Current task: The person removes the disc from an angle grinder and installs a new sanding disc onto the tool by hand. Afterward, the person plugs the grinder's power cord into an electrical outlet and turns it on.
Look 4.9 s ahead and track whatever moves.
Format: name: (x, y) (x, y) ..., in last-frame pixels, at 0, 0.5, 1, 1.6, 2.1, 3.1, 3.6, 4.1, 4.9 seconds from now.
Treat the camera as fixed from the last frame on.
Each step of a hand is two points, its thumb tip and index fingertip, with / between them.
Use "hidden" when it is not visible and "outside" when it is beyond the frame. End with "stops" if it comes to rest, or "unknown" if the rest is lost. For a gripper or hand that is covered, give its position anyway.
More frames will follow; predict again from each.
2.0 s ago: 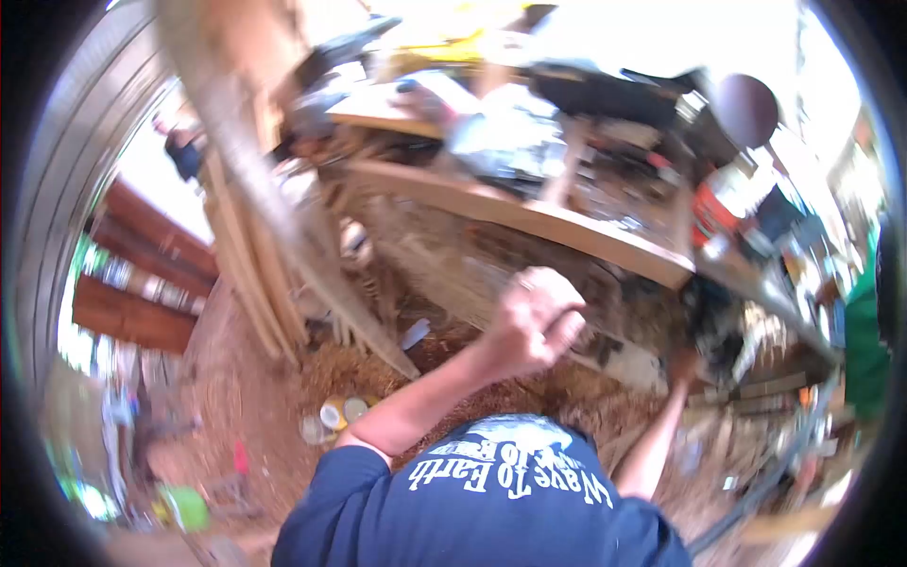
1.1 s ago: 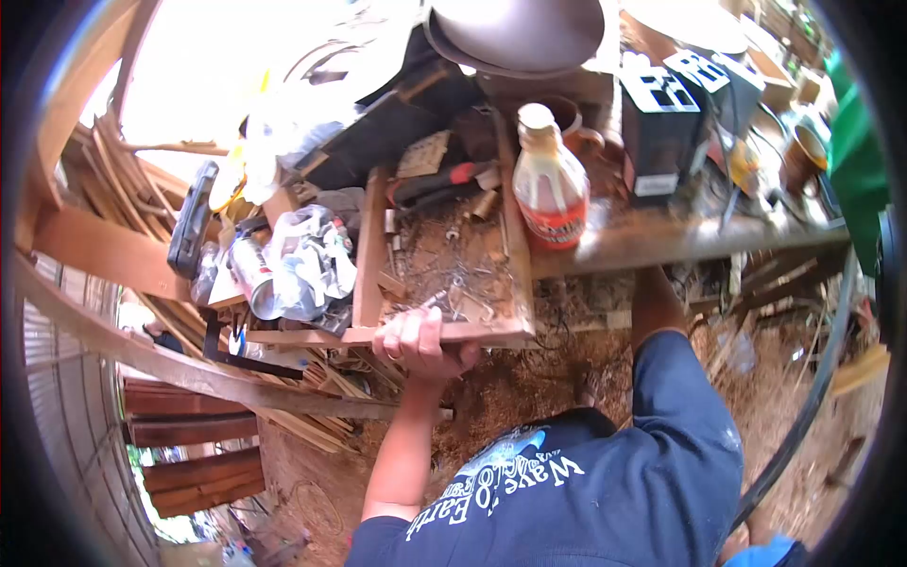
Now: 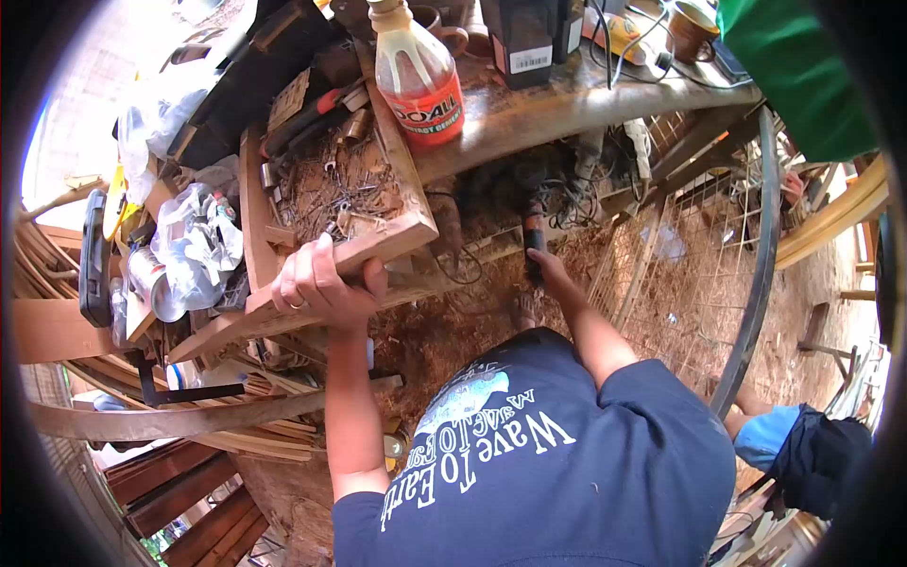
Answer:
orange and black angle grinder: (533, 231) (531, 229) hidden hidden hidden (360, 522) outside outside outside
dark round grinder disc: hidden hidden hidden hidden hidden (326, 525) outside outside hidden
small metal lock nut: hidden hidden hidden hidden hidden (325, 525) outside outside hidden
left hand: (379, 261)/(323, 237) (378, 259)/(324, 236) (374, 266)/(324, 244) (356, 339)/(317, 316) (433, 501)/(437, 501) (367, 542)/(365, 538) outside outside outside
right hand: (530, 249)/(530, 257) (514, 249)/(528, 252) (523, 241)/(534, 225) (478, 313)/(481, 303) (409, 403)/(413, 400) (383, 529)/(379, 517) outside outside outside

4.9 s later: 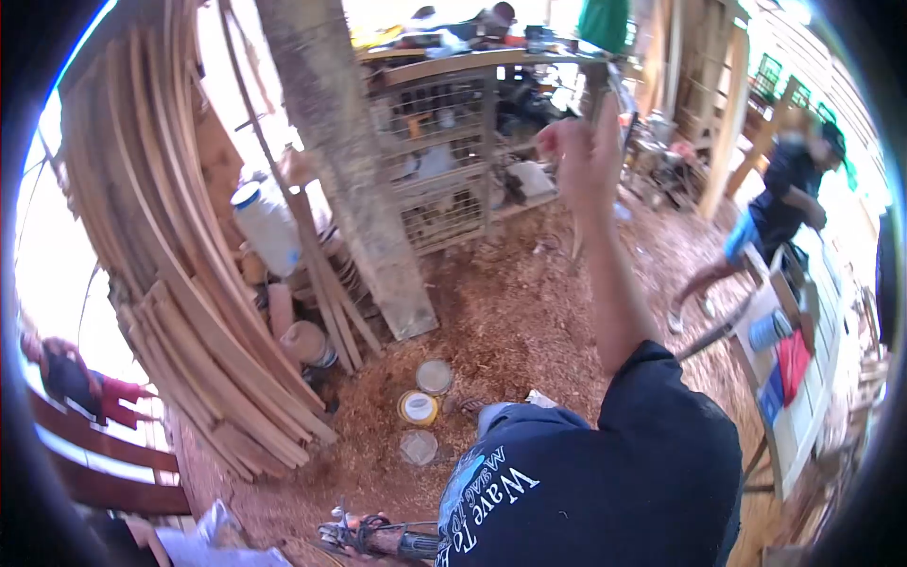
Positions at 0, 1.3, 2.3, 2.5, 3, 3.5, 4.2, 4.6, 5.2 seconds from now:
orange and black angle grinder: (371, 534) (380, 514) outside outside outside outside outside outside (228, 524)
dark round grinder disc: hidden (337, 512) outside outside outside outside outside outside (205, 492)
left hand: (383, 469)/(386, 460) (372, 467)/(377, 458) outside outside outside outside (227, 560)/(235, 557) (240, 557)/(250, 556) (223, 494)/(235, 490)
right hand: (564, 126)/(602, 96) (544, 191)/(540, 190) outside outside outside outside outside/(207, 564) outside/(216, 560) (209, 507)/(201, 483)

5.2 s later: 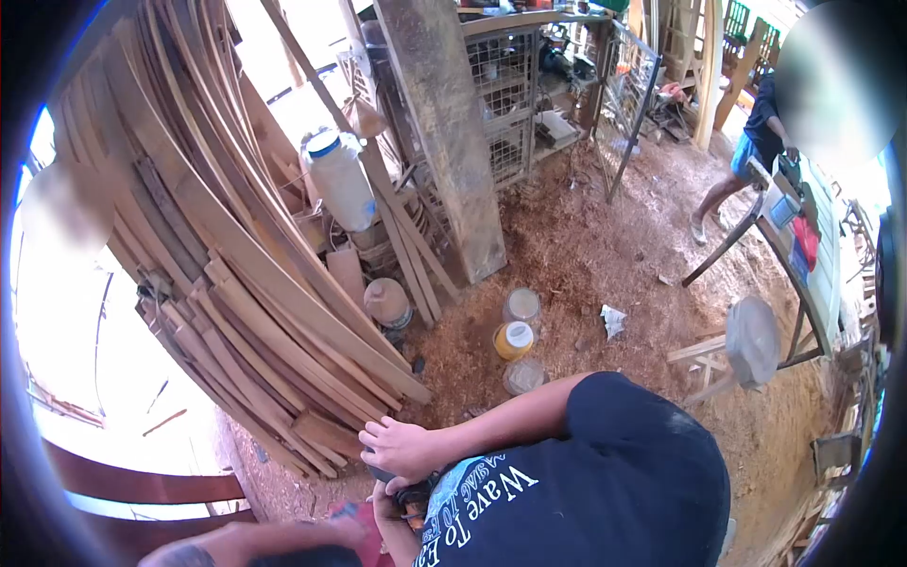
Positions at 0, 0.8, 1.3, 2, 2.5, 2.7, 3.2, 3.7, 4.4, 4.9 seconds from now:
orange and black angle grinder: (412, 503) (351, 492) (353, 531) outside outside (214, 548) (158, 499) (139, 458) (111, 400) hidden
dark round grinder disc: (385, 466) (321, 448) (308, 492) outside (200, 543) (190, 516) (153, 473) (135, 440) (111, 383) hidden
small metal lock nut: hidden hidden hidden hidden hidden (195, 516) (154, 473) (135, 440) (111, 383) hidden
left hand: (384, 471)/(395, 460) (340, 455)/(348, 435) (327, 493)/(326, 472) outside/(295, 566) (218, 551)/(220, 540) (200, 531)/(201, 518) (151, 482)/(158, 471) (134, 445)/(139, 440) (108, 391)/(113, 390) (120, 362)/(125, 362)
right hand: (396, 486)/(376, 457) (332, 461)/(304, 449) (313, 502)/(288, 489) outside (202, 546)/(196, 542) (173, 500)/(177, 502) (148, 468)/(153, 467) (127, 353)/(130, 352) (123, 364)/(126, 363) (120, 348)/(128, 355)

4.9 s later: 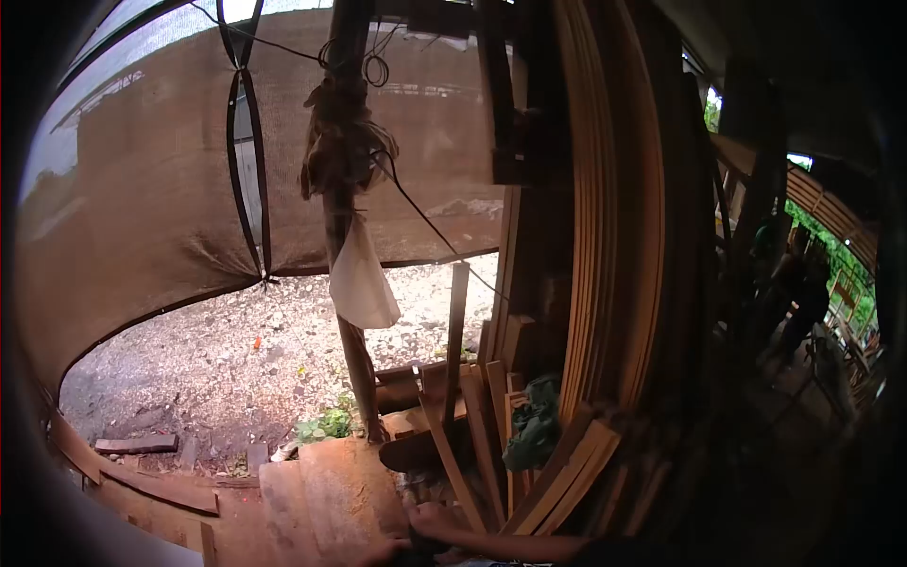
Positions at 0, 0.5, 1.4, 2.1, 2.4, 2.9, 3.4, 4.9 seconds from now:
orange and black angle grinder: hidden hidden hidden (377, 507) (367, 505) (360, 499) (358, 494) (377, 516)
dark round grinder disc: hidden hidden hidden hidden (390, 460) (387, 443) (388, 442) (426, 489)
left hand: (403, 533)/(415, 533) (399, 511)/(409, 511) (400, 485)/(410, 484) (401, 484)/(414, 481) (394, 478)/(409, 474) (379, 464)/(393, 464) (378, 463)/(399, 452) (407, 487)/(401, 482)
right hand: (411, 503)/(420, 517) (396, 488)/(406, 493) (392, 466)/(416, 459) (383, 467)/(385, 450) (386, 472)/(375, 447) (370, 453)/(390, 423) (377, 459)/(386, 423) (427, 457)/(426, 469)

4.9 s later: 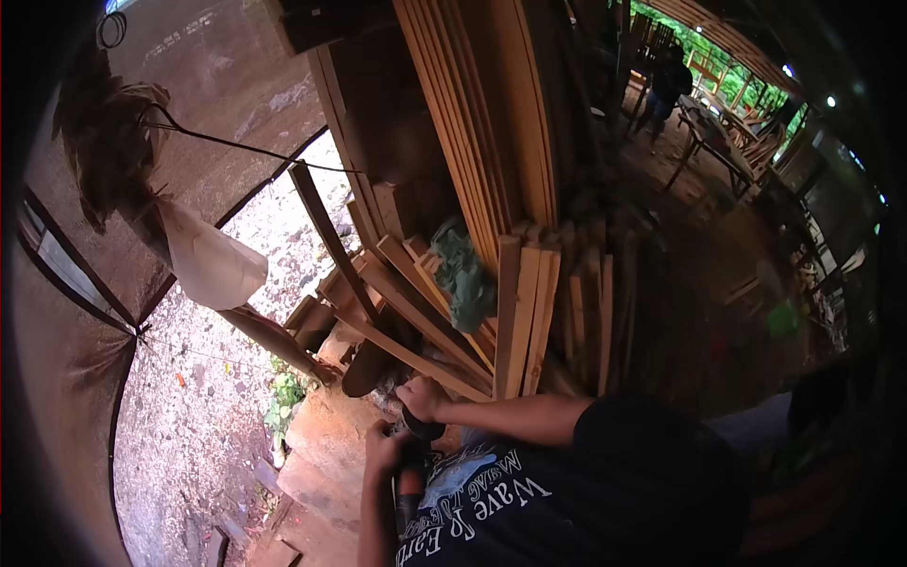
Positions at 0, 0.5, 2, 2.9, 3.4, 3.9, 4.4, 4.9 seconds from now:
orange and black angle grinder: (411, 478) (405, 479) (409, 475) (408, 492) (407, 490) (410, 493) (411, 489) (409, 499)
dark round grinder disc: (422, 417) (409, 419) (408, 409) (414, 424) (397, 416) (402, 419) (404, 418) (404, 435)
left hand: (410, 434)/(400, 431) (398, 434)/(400, 433) (385, 407)/(392, 396) (404, 450)/(417, 428) (404, 450)/(413, 427) (408, 447)/(411, 417) (407, 453)/(414, 420) (400, 463)/(413, 429)
right hand: (398, 388)/(405, 397) (387, 390)/(400, 397) (387, 416)/(416, 398) (423, 445)/(389, 417) (386, 436)/(391, 387) (394, 435)/(386, 398) (404, 439)/(388, 416) (419, 450)/(391, 445)

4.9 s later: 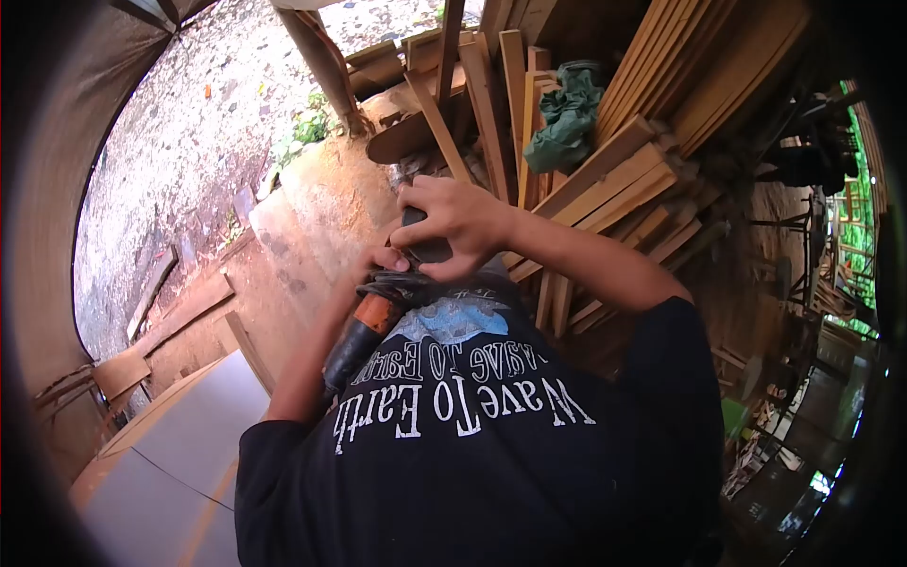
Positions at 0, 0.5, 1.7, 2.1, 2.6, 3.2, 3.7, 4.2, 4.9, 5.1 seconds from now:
orange and black angle grinder: (377, 313) (374, 313) (395, 305) (375, 313) (369, 302) (359, 305) (359, 309) stops
dark round grinder disc: (424, 235) (427, 222) (448, 236) (435, 225) (416, 210) (420, 215) (419, 222) stops
small metal lock nut: hidden hidden hidden hidden hidden (414, 211) (414, 221) (419, 223) (421, 225) (443, 201)
left hand: (393, 263)/(430, 231) (402, 262)/(420, 231) (419, 253)/(419, 231) (405, 259)/(416, 231) (391, 249)/(386, 226) (383, 250)/(382, 228) stops
right hand: (429, 263)/(401, 239) (407, 232)/(403, 197) (410, 180)/(426, 200) (397, 230)/(408, 225) (424, 219)/(426, 195) (420, 223)/(418, 196) (434, 227)/(412, 218) (441, 227)/(419, 213) (436, 232)/(417, 213) (457, 210)/(441, 191)

